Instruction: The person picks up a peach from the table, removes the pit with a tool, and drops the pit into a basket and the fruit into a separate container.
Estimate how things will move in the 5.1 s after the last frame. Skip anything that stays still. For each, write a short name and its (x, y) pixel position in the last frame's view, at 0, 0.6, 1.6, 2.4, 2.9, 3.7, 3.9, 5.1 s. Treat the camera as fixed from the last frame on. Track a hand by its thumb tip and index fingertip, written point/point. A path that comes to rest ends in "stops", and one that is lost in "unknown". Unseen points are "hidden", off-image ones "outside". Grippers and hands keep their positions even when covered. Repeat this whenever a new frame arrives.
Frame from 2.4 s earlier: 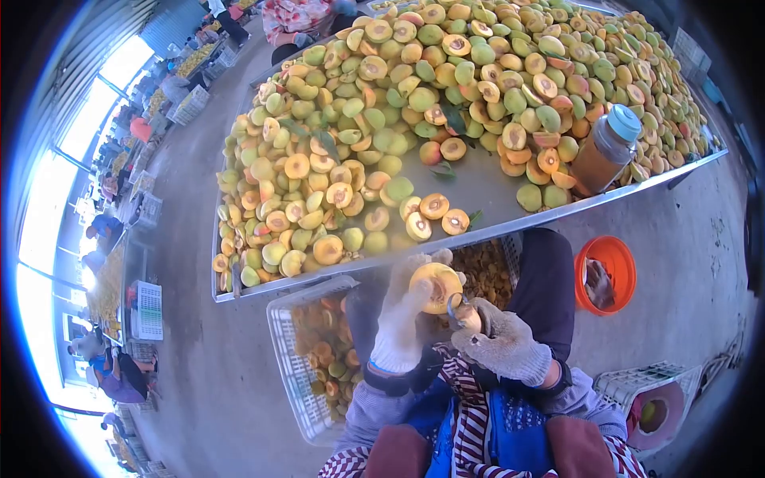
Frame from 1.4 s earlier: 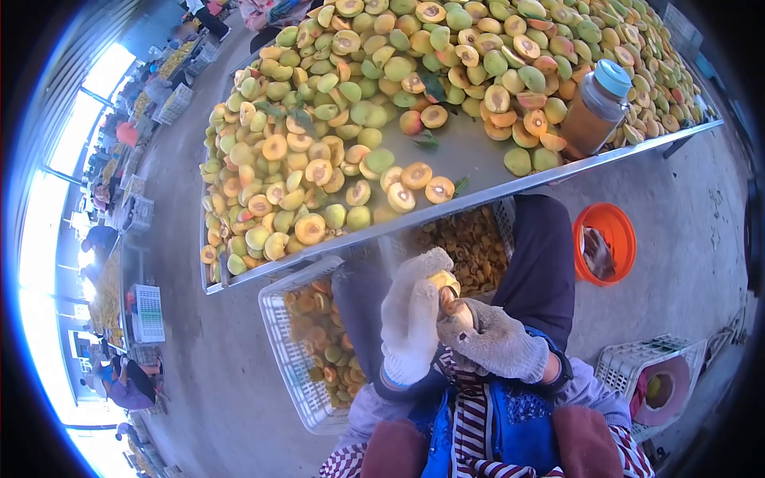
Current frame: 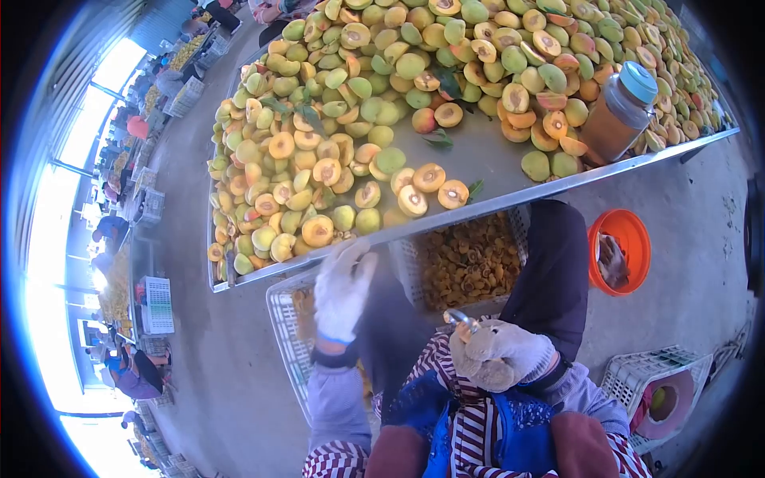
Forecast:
pitting tool with metal loop and wooden handle: (463, 323) (465, 292) (479, 316) (475, 321) (472, 324) (470, 302) (469, 292) (466, 320)
yellow peach half: (412, 201) (427, 242) (476, 291) (481, 299) (484, 304) hidden hidden hidden
yellow-orange peach half: (396, 219) (396, 219) (396, 219) (396, 219) (396, 219) (437, 198) (429, 190) (466, 301)
left hand: (370, 257)/(363, 244) (431, 235)/(432, 214) (468, 287)/(472, 257) (495, 295)/(501, 273) (468, 277)/(495, 275) (435, 193)/(420, 181) (442, 197)/(425, 176) (452, 288)/(475, 284)
right hand: (470, 338)/(460, 358) (459, 313)/(450, 310) (470, 329)/(462, 346) (490, 340)/(462, 341) (487, 348)/(459, 349) (466, 327)/(462, 335) (471, 314)/(463, 324) (462, 340)/(451, 347)

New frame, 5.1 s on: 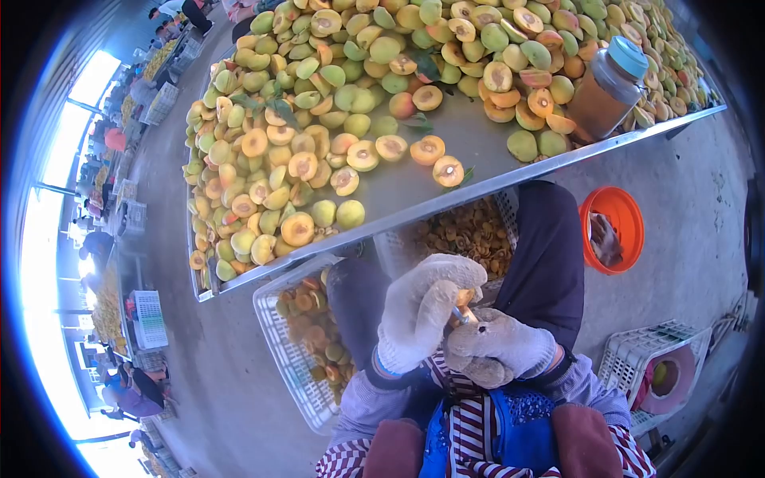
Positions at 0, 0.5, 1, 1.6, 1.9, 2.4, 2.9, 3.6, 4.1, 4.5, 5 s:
pitting tool with metal loop and wooden handle: (464, 315) (428, 349) (396, 371) (435, 314) (454, 286) (477, 254) (474, 268) (467, 292) (463, 298) (477, 305) (488, 318)
yellow-orange peach half: (463, 296) (422, 337) (382, 373) hidden hidden hidden hidden hidden hidden hidden hidden
yellow peach half: (427, 98) (427, 98) (427, 98) (427, 98) (427, 98) (430, 93) (396, 140) (419, 260) (449, 281) (468, 280) (439, 279)
left hand: (447, 285)/(472, 278) (390, 339)/(408, 323) (341, 368)/(385, 360) (313, 306)/(305, 297) (353, 227)/(337, 200) (441, 107)/(431, 85) (400, 148)/(393, 137) (424, 258)/(418, 236) (424, 267)/(445, 250) (462, 258)/(471, 246) (493, 281)/(496, 264)
right hand: (461, 339)/(450, 346) (437, 368)/(412, 372) (426, 375)/(390, 382) (447, 335)/(449, 362) (457, 309)/(459, 333) (477, 279)/(473, 290) (474, 287)/(467, 294) (459, 317)/(461, 304) (452, 325)/(461, 305) (466, 329)/(455, 327) (481, 338)/(468, 348)

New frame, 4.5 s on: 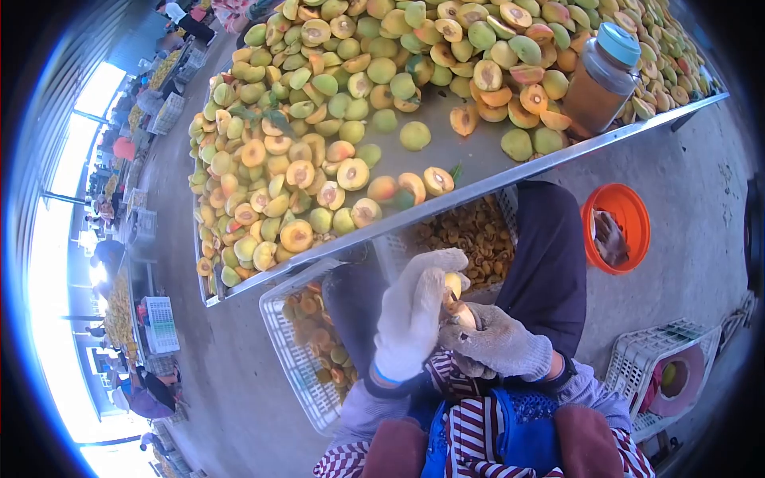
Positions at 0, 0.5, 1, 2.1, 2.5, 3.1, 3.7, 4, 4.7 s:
pitting tool with metal loop and wooden handle: (459, 312) (472, 325) (460, 305) (451, 290) (453, 299) (464, 295) (475, 301) (472, 303) (465, 300)
yellow peach half: (451, 286) (422, 285) (395, 283) hidden hidden hidden hidden hidden hidden
red-blushed peach half: (382, 189) (382, 189) (382, 189) (421, 261) (445, 277) (456, 273) (466, 276) stops
left hand: (435, 266)/(449, 252) (467, 288)/(473, 271) (356, 250)/(395, 244) (380, 235)/(418, 225) (422, 275)/(428, 246) (440, 262)/(454, 241) (458, 274)/(467, 249) (475, 271)/(479, 246) (461, 265)/(471, 252)
right hand: (445, 336)/(438, 334) (463, 345)/(452, 354) (466, 375)/(455, 359) (437, 311)/(435, 314) (441, 322)/(441, 311) (450, 318)/(443, 325) (464, 327)/(450, 325) (465, 327)/(452, 333) (465, 321)/(451, 333)

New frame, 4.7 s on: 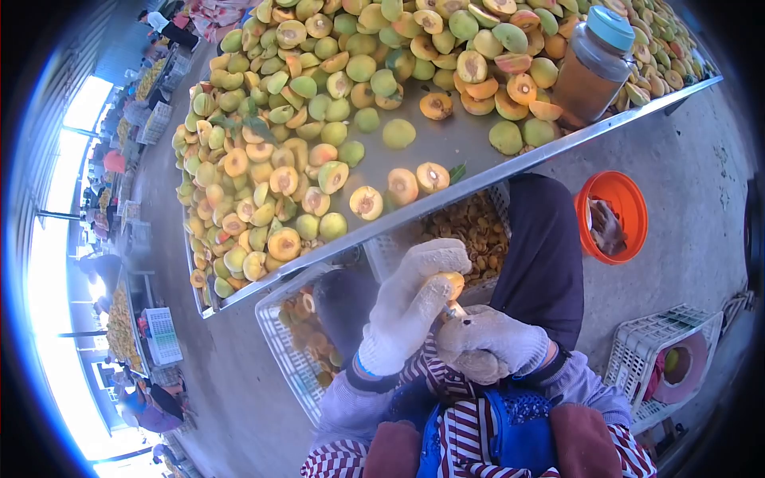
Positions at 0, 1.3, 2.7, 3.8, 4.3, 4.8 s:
pitting tool with metal loop and wooden handle: (454, 311) (455, 339) (370, 376) (425, 321) (437, 319) (436, 320)
red-blushed peach half: (449, 286) (391, 334) hidden hidden hidden hidden
green-skinned peach half: (366, 203) (366, 203) (352, 218) (393, 271) (421, 265) (445, 307)
left hand: (446, 279)/(457, 263) (376, 280)/(419, 285) (352, 221)/(336, 222) (401, 287)/(386, 261) (426, 265)/(399, 242) (456, 311)/(438, 278)
right hand: (454, 334)/(441, 345) (462, 361)/(437, 360) (385, 416)/(386, 410) (411, 345)/(423, 321) (414, 337)/(429, 311) (420, 357)/(420, 333)

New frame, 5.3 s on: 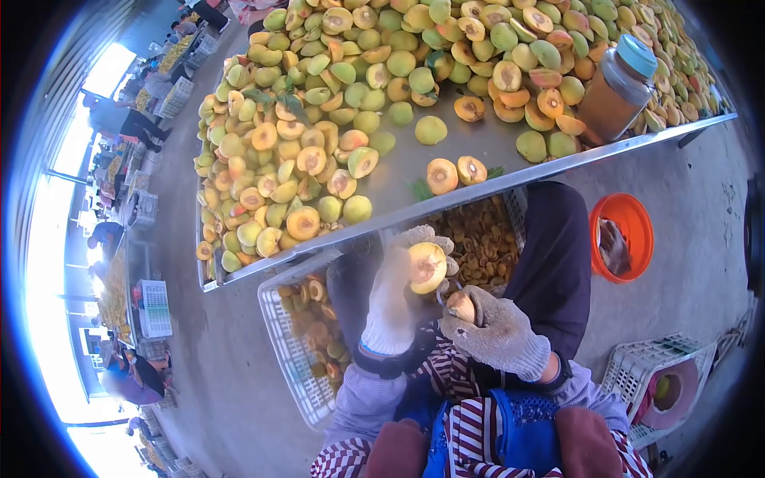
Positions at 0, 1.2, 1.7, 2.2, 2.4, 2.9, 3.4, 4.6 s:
pitting tool with metal loop and wooden handle: (459, 305) (469, 304) (479, 316) (475, 325) (478, 323) (486, 316) (472, 282) (464, 297)
green-skinned peach half: (426, 268) (466, 280) (478, 287) (469, 287) (465, 286) (456, 285) hidden hidden
orange peach half: (441, 176) (441, 176) (441, 176) (441, 176) (441, 176) (441, 176) (441, 176) (458, 275)
left hand: (400, 247)/(429, 235) (437, 274)/(457, 248) (469, 284)/(481, 264) (478, 288)/(490, 276) (496, 313)/(500, 287) (433, 239)/(472, 249) (439, 178)/(411, 154) (438, 257)/(457, 239)
right hand: (442, 326)/(453, 304) (452, 330)/(448, 320) (475, 333)/(455, 339) (477, 346)/(454, 350) (495, 354)/(460, 344) (494, 349)/(465, 348) (462, 310)/(461, 307) (450, 322)/(458, 299)

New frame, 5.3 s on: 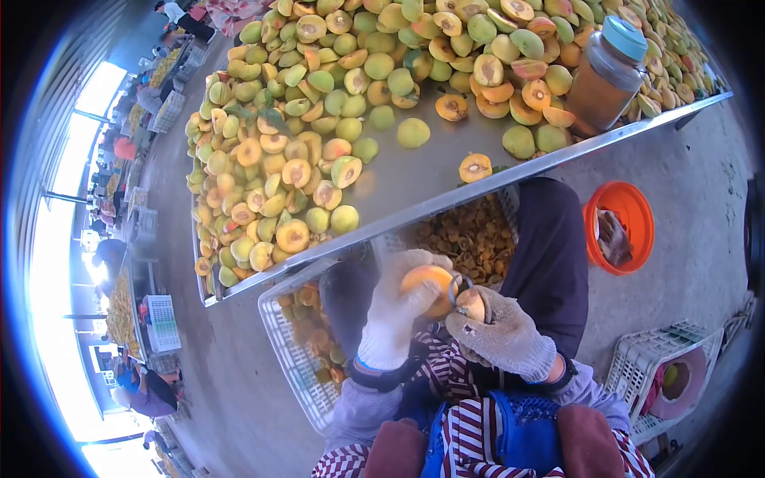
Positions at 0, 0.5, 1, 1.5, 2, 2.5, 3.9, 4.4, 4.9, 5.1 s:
pitting tool with metal loop and wooden handle: (467, 300) (450, 306) (461, 315) (474, 325) (459, 320) (462, 305) (450, 308) (453, 304) (456, 305) (452, 311)
orange peach half: (428, 289) (430, 289) (449, 287) (454, 293) (460, 299) hidden hidden hidden hidden hidden
orange peach half: (475, 167) (475, 167) (475, 167) (475, 167) (475, 167) (475, 167) (406, 276) (436, 286) (444, 289) (441, 297)
left hand: (438, 289)/(437, 258) (399, 266)/(414, 244) (433, 288)/(447, 259) (473, 299)/(483, 280) (431, 266)/(469, 270) (331, 259)/(331, 254) (414, 280)/(414, 245) (411, 263)/(430, 248) (419, 276)/(445, 253) (414, 277)/(438, 259)
right hand: (450, 318)/(453, 310) (435, 329)/(445, 309) (445, 339)/(438, 341) (469, 345)/(449, 342) (480, 338)/(449, 332) (473, 327)/(463, 339) (431, 333)/(439, 313) (432, 332)/(446, 307) (441, 326)/(447, 318) (441, 339)/(443, 317)

